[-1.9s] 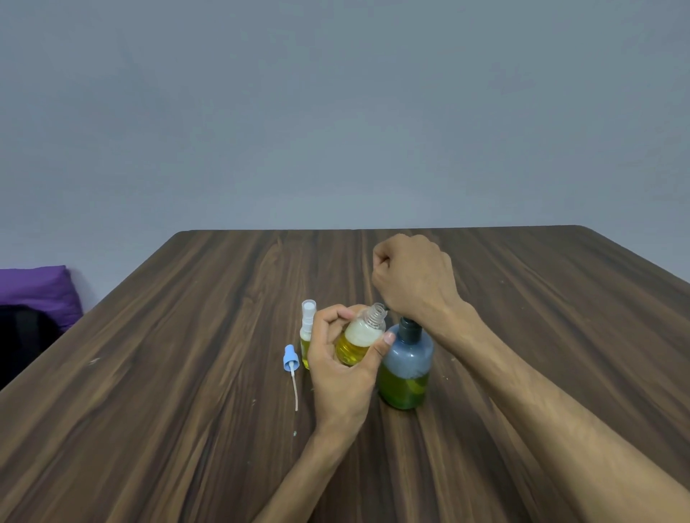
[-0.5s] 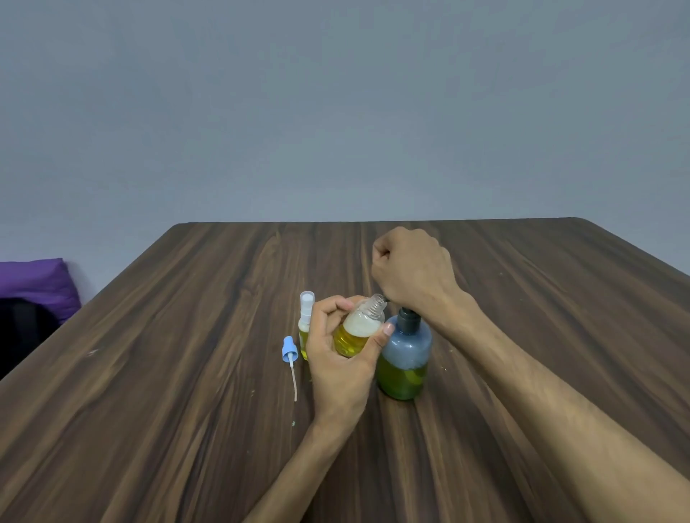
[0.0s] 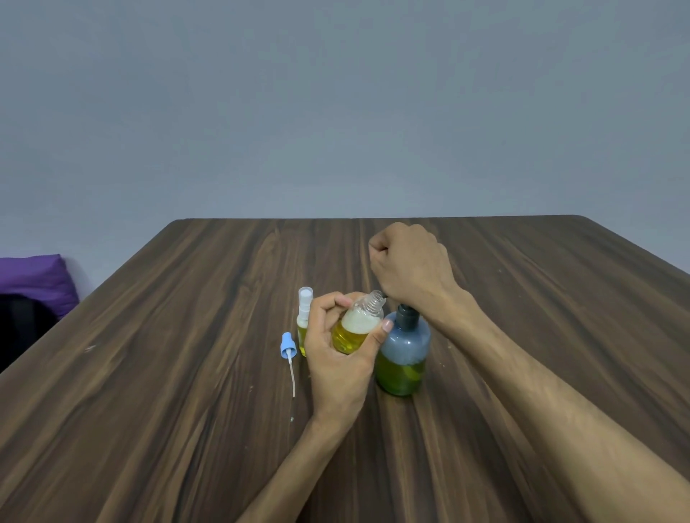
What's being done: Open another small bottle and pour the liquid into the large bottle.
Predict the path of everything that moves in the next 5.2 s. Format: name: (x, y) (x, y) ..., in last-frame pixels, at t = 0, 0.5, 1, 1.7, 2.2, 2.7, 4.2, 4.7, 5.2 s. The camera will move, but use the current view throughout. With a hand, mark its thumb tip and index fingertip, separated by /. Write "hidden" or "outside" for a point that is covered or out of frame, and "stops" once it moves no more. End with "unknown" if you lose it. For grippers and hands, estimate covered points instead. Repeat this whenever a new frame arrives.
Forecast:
right hand: (392, 251)/(394, 268) (391, 247)/(384, 266) (390, 251)/(381, 269) (388, 256)/(389, 272) (389, 252)/(395, 268) (392, 247)/(395, 262) (384, 257)/(377, 271) (385, 257)/(378, 274) (388, 254)/(383, 271)

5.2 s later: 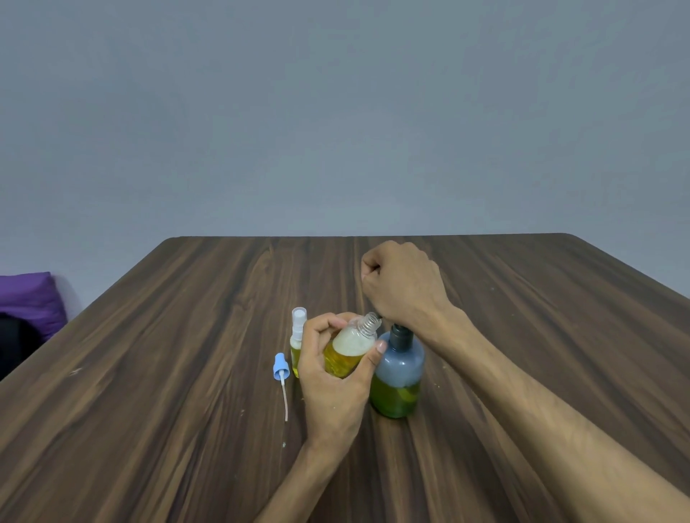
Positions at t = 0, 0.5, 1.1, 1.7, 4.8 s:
right hand: (381, 274)/(377, 291) (385, 272)/(379, 289) (388, 286)/(376, 309) (397, 299)/(381, 333) unknown

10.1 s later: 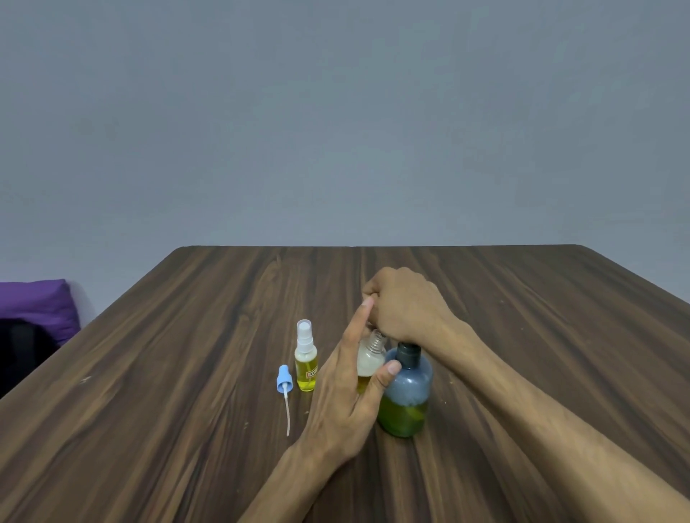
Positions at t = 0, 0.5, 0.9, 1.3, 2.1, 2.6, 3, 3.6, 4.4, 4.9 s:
left hand: (392, 356)/(366, 297) (392, 355)/(364, 296) (390, 356)/(363, 296) (391, 357)/(363, 297) (390, 355)/(364, 294) (389, 354)/(363, 294) (390, 355)/(364, 295) (390, 354)/(367, 294) (388, 354)/(364, 293) (393, 354)/(352, 290)
right hand: (374, 302)/(381, 315) (373, 288)/(381, 303) (371, 297)/(384, 312) (375, 291)/(388, 305) (375, 294)/(383, 309) (371, 295)/(380, 311) (373, 287)/(381, 304) (372, 282)/(378, 301) (375, 301)/(379, 311) (365, 295)/(375, 316)

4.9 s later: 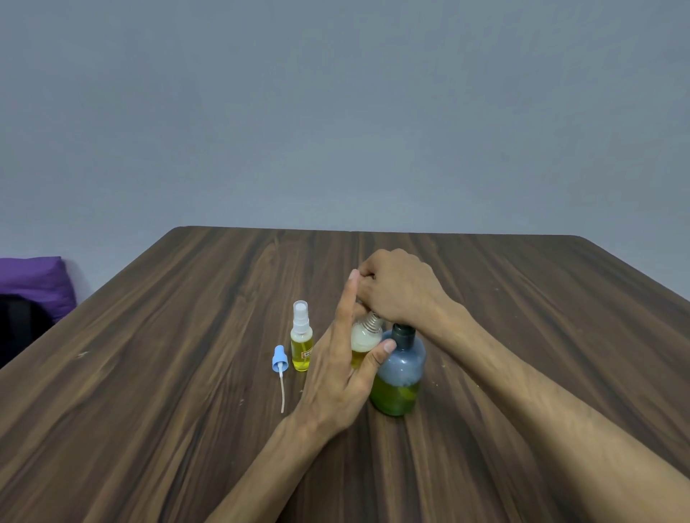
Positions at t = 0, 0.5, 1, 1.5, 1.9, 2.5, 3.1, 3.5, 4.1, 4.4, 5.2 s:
right hand: (363, 278)/(372, 299) (369, 269)/(379, 285) (368, 271)/(376, 289) (368, 273)/(376, 289) (369, 271)/(373, 286) (372, 272)/(378, 285) (369, 271)/(380, 284) (371, 273)/(382, 284) (368, 269)/(378, 283) stops

